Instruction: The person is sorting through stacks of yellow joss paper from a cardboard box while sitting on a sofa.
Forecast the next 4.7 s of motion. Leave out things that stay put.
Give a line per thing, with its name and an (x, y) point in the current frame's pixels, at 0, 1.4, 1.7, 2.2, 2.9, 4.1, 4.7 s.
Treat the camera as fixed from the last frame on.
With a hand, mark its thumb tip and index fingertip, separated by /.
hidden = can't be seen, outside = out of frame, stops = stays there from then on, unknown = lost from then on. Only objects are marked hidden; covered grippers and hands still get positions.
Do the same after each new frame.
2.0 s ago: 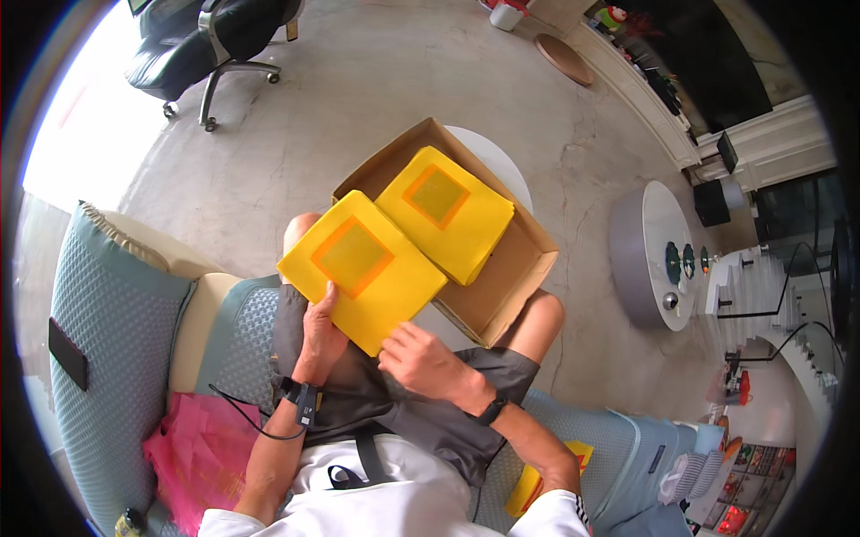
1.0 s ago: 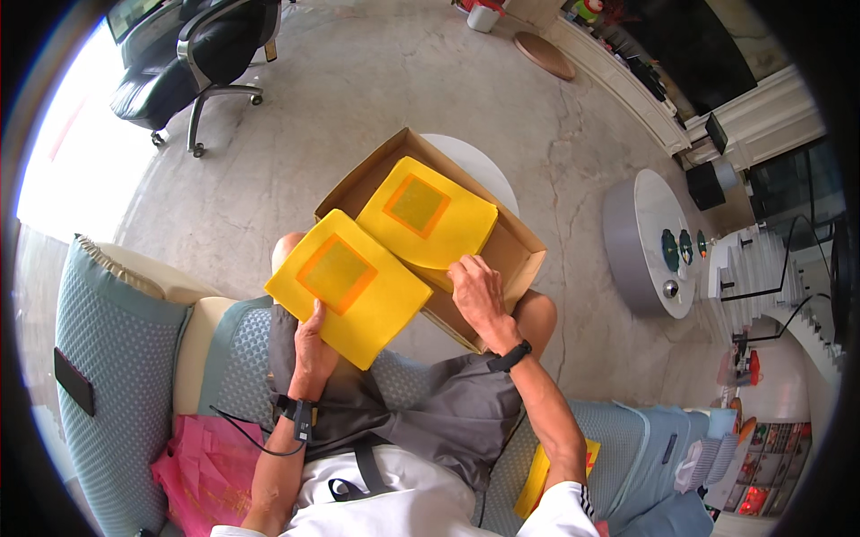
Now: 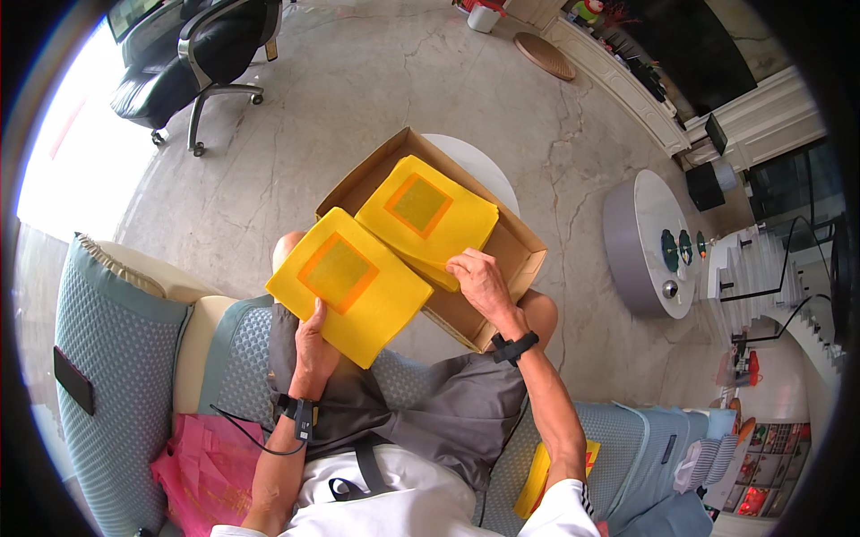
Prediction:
stack of yellow joss paper: (348, 286) (349, 285) (343, 313) (353, 288) (350, 279) (352, 286) (351, 287)
yellow joss paper sheet: (430, 216) (431, 202) (366, 243) (344, 273) (347, 278) (350, 284) (351, 285)
yellow joss paper sheet: hidden (404, 225) (404, 225) (404, 225) (404, 225) (404, 225) (422, 218)
right hand: (452, 266)/(453, 263) (468, 248)/(473, 245) (403, 306)/(404, 301) (377, 348)/(371, 340) (360, 365)/(359, 356) (431, 290)/(433, 276) (447, 284)/(452, 254)

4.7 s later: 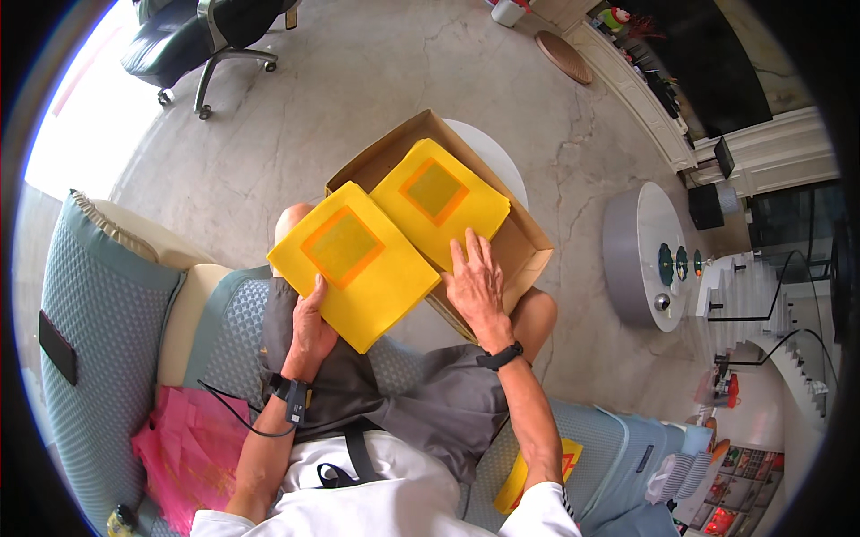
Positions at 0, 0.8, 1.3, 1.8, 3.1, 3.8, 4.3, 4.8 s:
yellow joss paper sheet: (442, 203) (444, 205) (429, 187) (318, 255) (330, 262) (361, 263) stops
right hand: (450, 272)/(458, 243) (452, 258)/(459, 258) (448, 255)/(455, 253) (370, 319)/(369, 315) (360, 336)/(359, 327) (389, 327)/(395, 315) (451, 266)/(454, 261) (464, 251)/(465, 251)

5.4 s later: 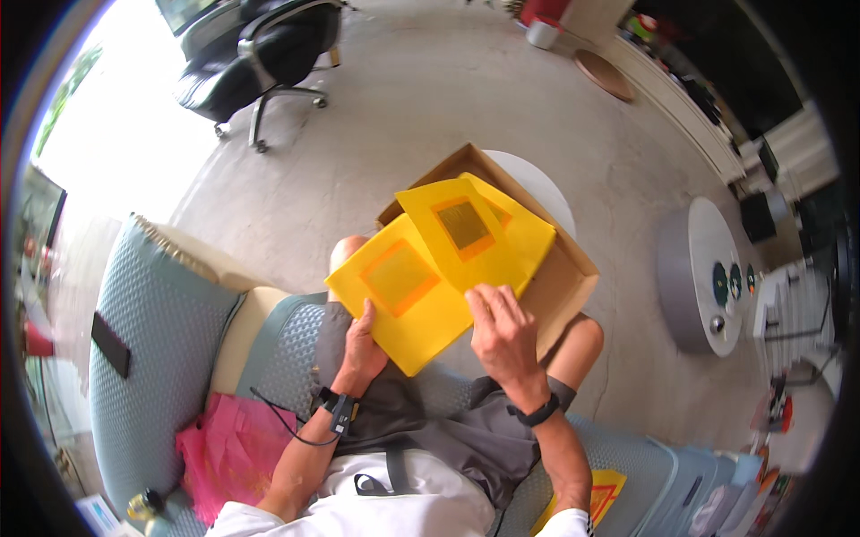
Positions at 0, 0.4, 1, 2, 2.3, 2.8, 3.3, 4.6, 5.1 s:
stack of yellow joss paper: (400, 294) (380, 312) (406, 292) (410, 289) (410, 289) (407, 290) (401, 291) stops
yellow joss paper sheet: (400, 293) (377, 310) hidden hidden hidden hidden hidden hidden hidden
yellow joss paper sheet: (466, 238) (421, 273) (407, 288) (406, 288) (408, 288) (408, 288) (403, 289) stops
right hand: (482, 308)/(478, 293) (427, 346)/(420, 331) (408, 359)/(405, 348) (412, 362)/(409, 352) (408, 367)/(404, 354) (428, 384)/(423, 370) (499, 300)/(501, 271) (573, 428)/(533, 427) outside

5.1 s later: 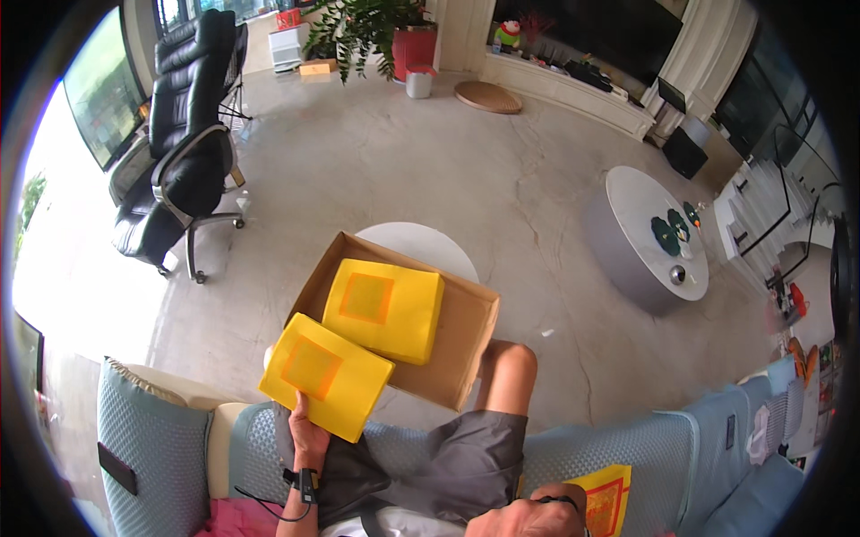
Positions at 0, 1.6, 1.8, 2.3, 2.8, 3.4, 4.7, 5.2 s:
right hand: outside (416, 346)/(418, 347) (411, 348)/(413, 349) (415, 345)/(415, 342) (404, 344)/(408, 344) (410, 334)/(411, 333) (409, 343)/(407, 340) (406, 343)/(413, 339)

